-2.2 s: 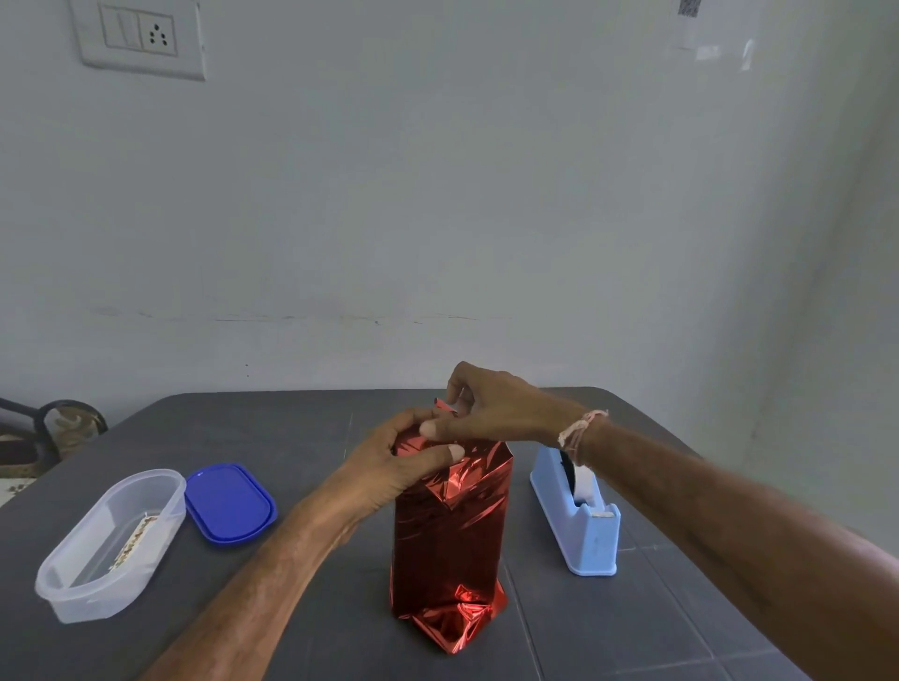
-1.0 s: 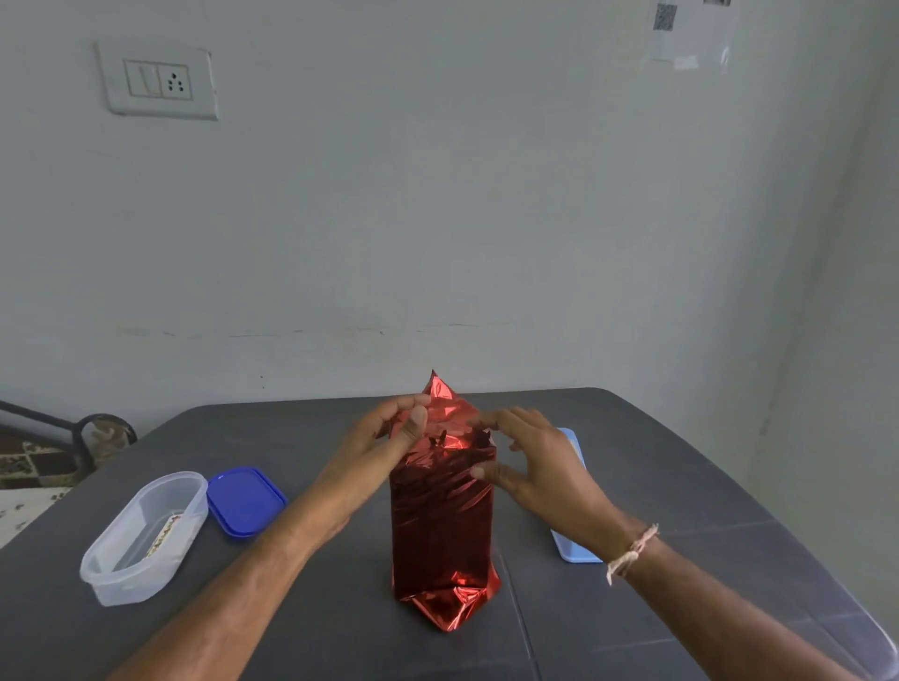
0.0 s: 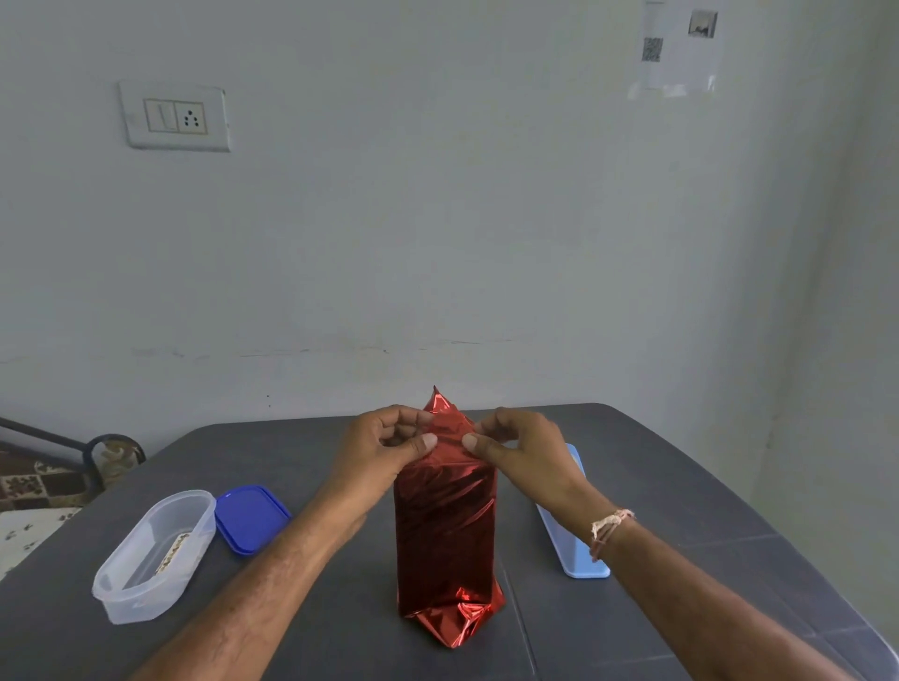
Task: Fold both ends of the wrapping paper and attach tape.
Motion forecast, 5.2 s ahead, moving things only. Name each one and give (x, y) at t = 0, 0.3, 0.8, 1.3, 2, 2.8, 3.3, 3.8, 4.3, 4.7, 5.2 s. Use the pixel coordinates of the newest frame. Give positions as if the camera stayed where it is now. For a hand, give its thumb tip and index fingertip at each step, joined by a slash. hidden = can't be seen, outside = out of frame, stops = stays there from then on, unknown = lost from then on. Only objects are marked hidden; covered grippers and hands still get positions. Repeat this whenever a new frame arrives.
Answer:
left hand: (434, 442)/(435, 425) (445, 423)/(439, 406) (451, 413)/(447, 392) (458, 410)/(465, 403) (453, 413)/(448, 400) (447, 400)/(449, 405) (452, 414)/(450, 418) (445, 431)/(438, 433) (444, 436)/(423, 422) (445, 439)/(433, 436) (444, 438)/(438, 439)
right hand: (468, 439)/(476, 440) (462, 433)/(463, 431) (458, 427)/(455, 415) (464, 441)/(461, 425) (472, 433)/(475, 432) (463, 428)/(463, 445) (463, 418)/(460, 432) (472, 428)/(467, 426) (471, 446)/(464, 442) (472, 438)/(457, 434) (462, 435)/(448, 424)

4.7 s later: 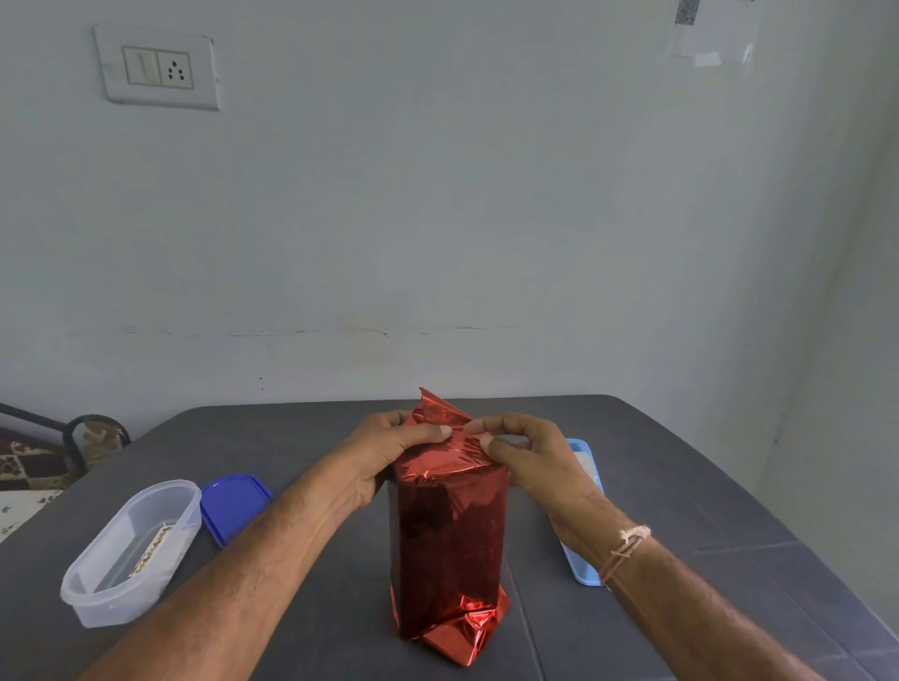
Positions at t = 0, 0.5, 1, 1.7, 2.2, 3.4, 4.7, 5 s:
piece of clear tape: hidden hidden hidden hidden hidden hidden (607, 550) (612, 533)
right hand: (484, 437)/(467, 434) (474, 436)/(457, 422) (491, 434)/(463, 423) (498, 441)/(463, 427) (528, 414)/(484, 418) (597, 506)/(596, 516) (605, 563)/(604, 574) (610, 538)/(598, 557)

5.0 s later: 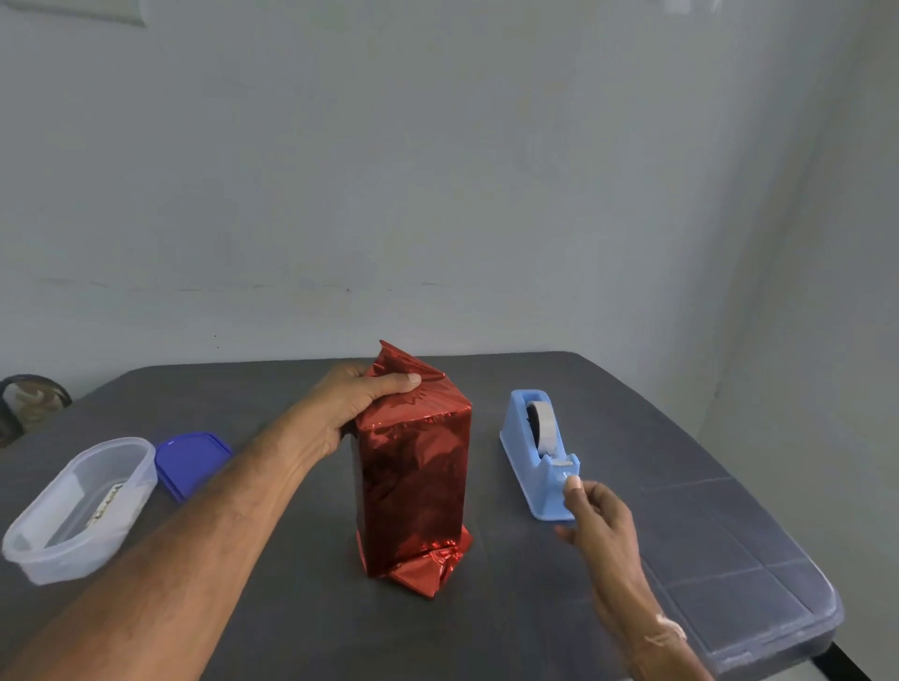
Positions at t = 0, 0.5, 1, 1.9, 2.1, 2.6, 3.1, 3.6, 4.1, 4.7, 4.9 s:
piece of clear tape: (569, 473) (431, 379) (428, 389) hidden hidden hidden hidden hidden hidden hidden hidden
right hand: (567, 478)/(555, 496) (432, 370)/(446, 384) (423, 390)/(443, 391) (436, 361)/(457, 391) (425, 384)/(447, 393) (555, 441)/(560, 460) (555, 447)/(562, 456) (562, 464)/(566, 478) (562, 477)/(564, 494) (558, 490)/(554, 504) (563, 508)/(560, 532)

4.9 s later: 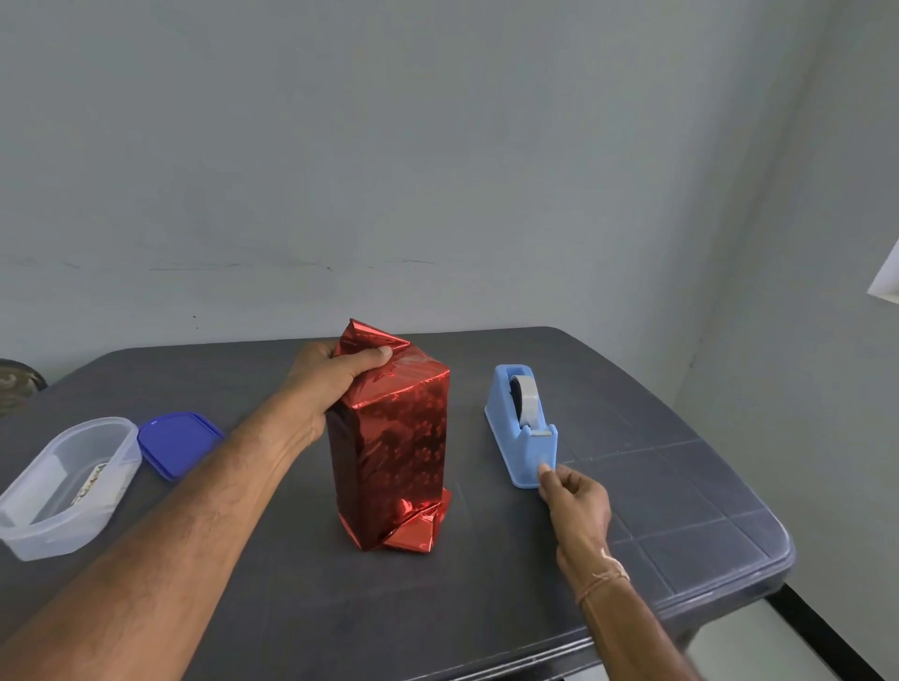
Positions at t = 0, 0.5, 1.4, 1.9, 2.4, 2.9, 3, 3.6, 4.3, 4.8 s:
piece of clear tape: (542, 458) (403, 352) (357, 375) (356, 384) (357, 381) hidden hidden hidden hidden hidden
left hand: (397, 351)/(381, 356) (395, 349)/(377, 362) (383, 354)/(372, 367) (383, 355)/(375, 368) (385, 353)/(376, 369) (386, 352)/(383, 370) (385, 352)/(380, 371) (403, 352)/(397, 356) (385, 374)/(389, 366) (386, 370)/(386, 362)
right hand: (542, 470)/(539, 493) (407, 352)/(413, 365) (366, 385)/(375, 386) (360, 383)/(371, 366) (363, 376)/(381, 352) (344, 371)/(379, 349) (338, 376)/(376, 348) (411, 364)/(410, 354) (373, 320)/(380, 330) (394, 287)/(383, 285)

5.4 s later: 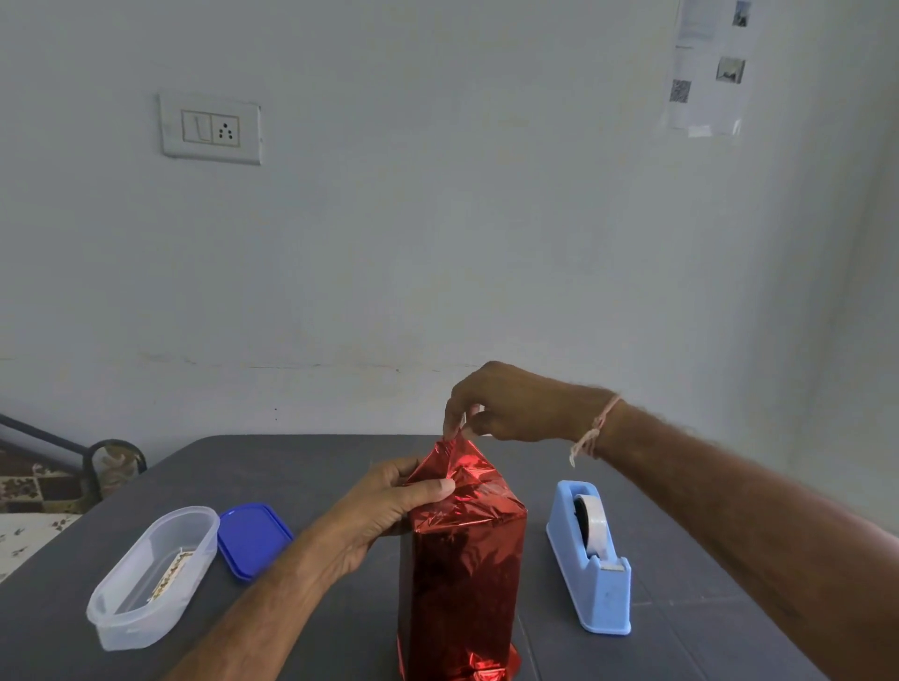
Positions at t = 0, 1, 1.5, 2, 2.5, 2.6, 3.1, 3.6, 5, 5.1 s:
left hand: (456, 483)/(455, 476) (449, 452)/(449, 443) (456, 434)/(456, 437) (442, 416)/(454, 435) (443, 446)/(447, 465) (440, 445)/(446, 466) (425, 493)/(436, 473) (454, 528)/(440, 471) (458, 522)/(455, 498) (458, 516)/(464, 481)
right hand: (472, 418)/(449, 430) (471, 453)/(470, 450) (467, 438)/(467, 444) (455, 419)/(456, 429) (462, 416)/(459, 427) (461, 416)/(457, 425) (463, 426)/(464, 433) (468, 453)/(472, 459) (477, 505)/(480, 506) (476, 500)/(477, 500)

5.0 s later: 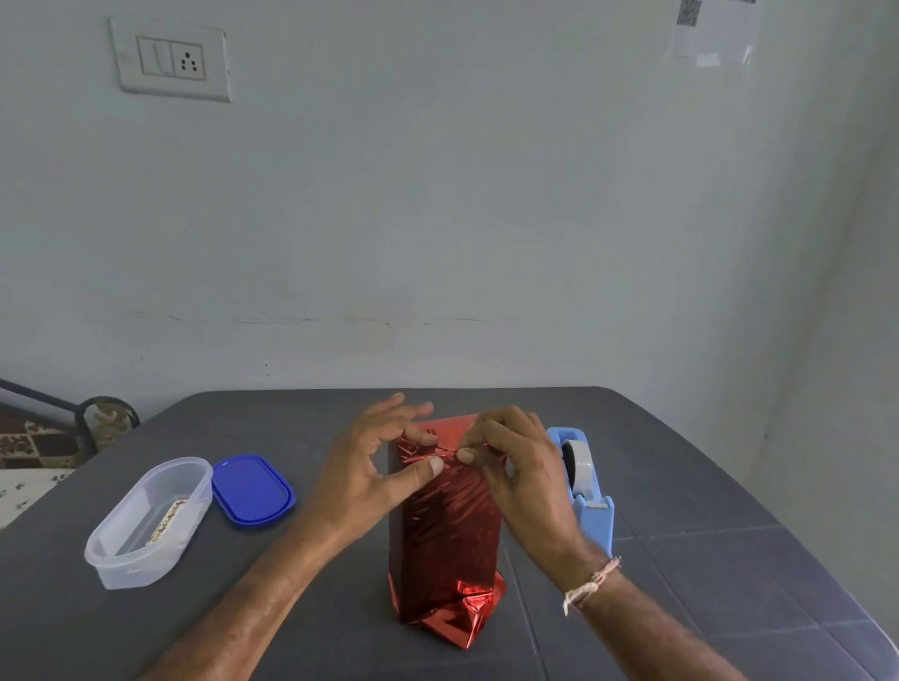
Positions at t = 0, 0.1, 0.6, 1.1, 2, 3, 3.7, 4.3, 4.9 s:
box wrapped in red foil paper: (445, 527) (445, 526) (448, 525) (433, 516) (426, 512) stops
piece of clear tape: hidden hidden hidden hidden hidden hidden hidden (597, 514) (593, 532)
left hand: (443, 464)/(440, 442) (443, 458)/(449, 425) (450, 460)/(455, 446) (446, 424)/(450, 414) (441, 433)/(449, 416) stops
right hand: (463, 448)/(465, 449) (462, 444)/(463, 444) (469, 450)/(463, 443) (469, 432)/(464, 438) (464, 430)/(462, 431) (588, 494)/(602, 499) (591, 506)/(595, 516) (590, 518)/(588, 535) (593, 540)/(586, 563)

